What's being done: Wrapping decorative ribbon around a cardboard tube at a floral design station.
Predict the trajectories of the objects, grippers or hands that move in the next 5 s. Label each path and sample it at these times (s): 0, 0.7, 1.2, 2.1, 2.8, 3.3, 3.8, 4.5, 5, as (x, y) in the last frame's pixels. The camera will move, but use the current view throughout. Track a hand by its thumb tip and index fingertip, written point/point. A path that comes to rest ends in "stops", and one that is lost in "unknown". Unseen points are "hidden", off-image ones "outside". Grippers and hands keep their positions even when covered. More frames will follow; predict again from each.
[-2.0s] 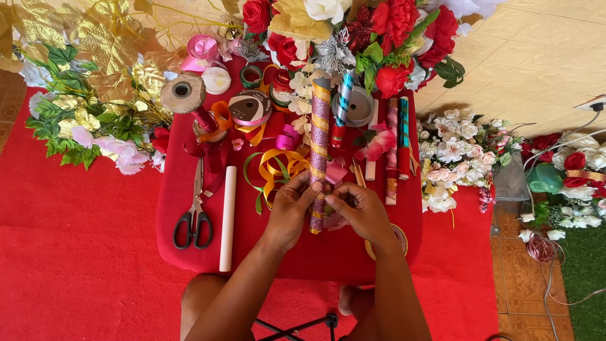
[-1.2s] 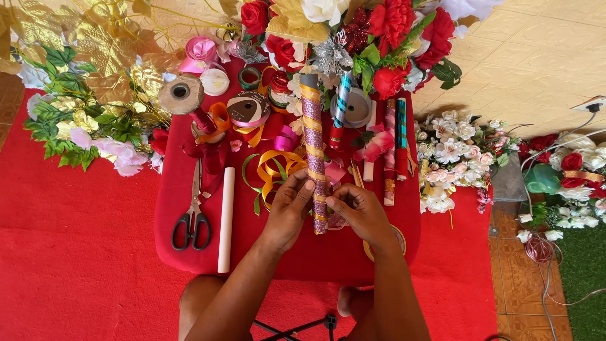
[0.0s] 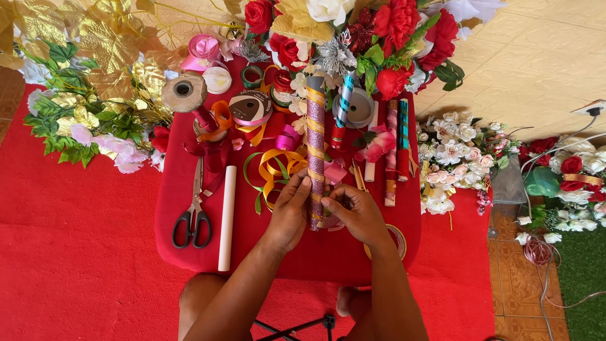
pink glitter tube with gold spiral ribbon: (316, 152) (315, 154) (316, 152) (305, 151) (302, 151) (301, 151) (296, 150) stops
left hand: (307, 179)/(318, 165) (304, 178)/(320, 167) (311, 176)/(314, 163) (313, 180)/(313, 163) (304, 178)/(315, 166) (321, 189)/(314, 164) (314, 186)/(311, 161) stops

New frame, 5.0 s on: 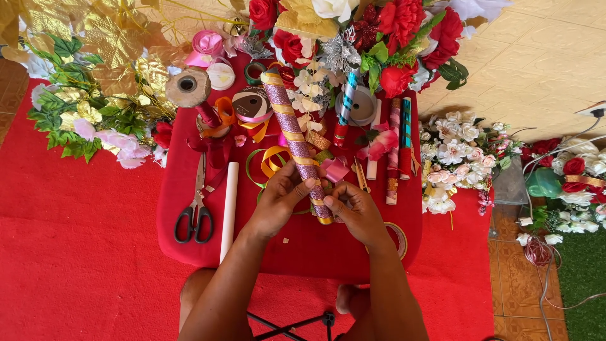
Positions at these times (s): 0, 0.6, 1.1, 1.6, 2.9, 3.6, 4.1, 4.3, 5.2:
left hand: (314, 183)/(316, 157) (314, 182)/(317, 154) (313, 182)/(314, 154) (315, 181)/(314, 156) (311, 180)/(313, 152) (317, 183)/(311, 157) (313, 186)/(314, 159) (313, 186)/(313, 155) (317, 182)/(307, 147)

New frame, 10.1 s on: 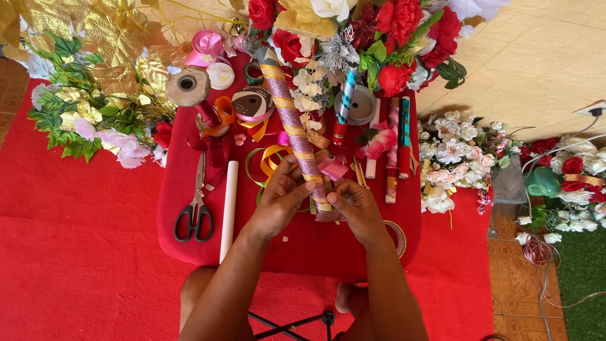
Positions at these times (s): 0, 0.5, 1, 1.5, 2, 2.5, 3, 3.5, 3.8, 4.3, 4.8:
right hand: (331, 195)/(336, 201) (325, 197)/(332, 200) (331, 195)/(336, 201) (336, 195)/(341, 201) (323, 196)/(331, 198) (324, 206)/(333, 209) (325, 205)/(333, 211) (327, 204)/(333, 209) (329, 202)/(334, 207) (324, 206)/(330, 207) (326, 202)/(322, 193)

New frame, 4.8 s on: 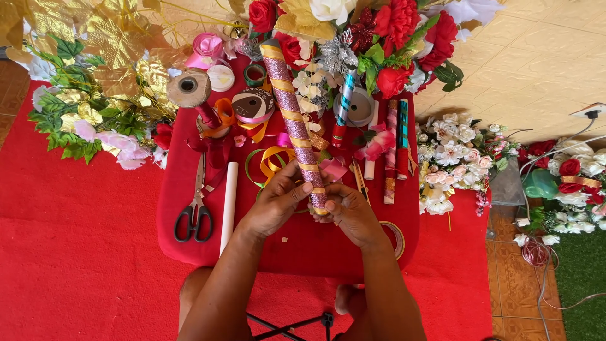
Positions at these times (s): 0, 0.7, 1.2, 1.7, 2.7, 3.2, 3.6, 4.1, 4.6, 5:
pink glitter tube with gold spiral ribbon: (295, 128) (315, 118) (281, 117) (280, 119) (262, 110) (258, 113) (258, 114) (272, 113) (289, 116) (278, 116)
left hand: (313, 185)/(319, 155) (331, 208)/(327, 165) (324, 191)/(315, 150) (323, 193)/(314, 155) (310, 184)/(296, 149) (309, 179)/(290, 145) (308, 179)/(290, 146) (316, 190)/(308, 151) (324, 199)/(320, 158) (320, 197)/(314, 158)
right hand: (325, 202)/(322, 194) (329, 199)/(335, 188) (360, 178)/(339, 180) (336, 192)/(334, 185) (333, 209)/(332, 201) (289, 244)/(284, 237) (288, 242)/(287, 239) (335, 197)/(333, 195) (345, 197)/(344, 196) (344, 196)/(342, 195)

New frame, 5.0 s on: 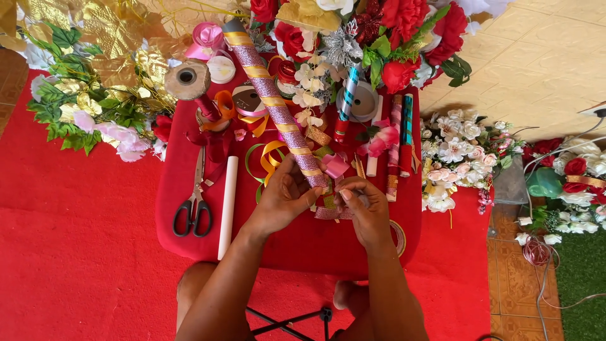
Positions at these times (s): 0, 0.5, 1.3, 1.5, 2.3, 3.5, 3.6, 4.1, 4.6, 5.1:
pink glitter tube with gold spiral ribbon: (279, 110) (276, 112) (271, 112) (265, 111) (276, 111) (278, 113) (278, 113) (278, 112) (283, 112) (290, 116)
right hand: (345, 193)/(343, 192) (342, 194)/(341, 193) (339, 194)/(336, 192) (342, 190)/(338, 188) (336, 189)/(333, 184) (334, 187)/(333, 184) (334, 187)/(333, 184) (334, 189)/(333, 186) (340, 190)/(343, 184) (333, 195)/(335, 189)

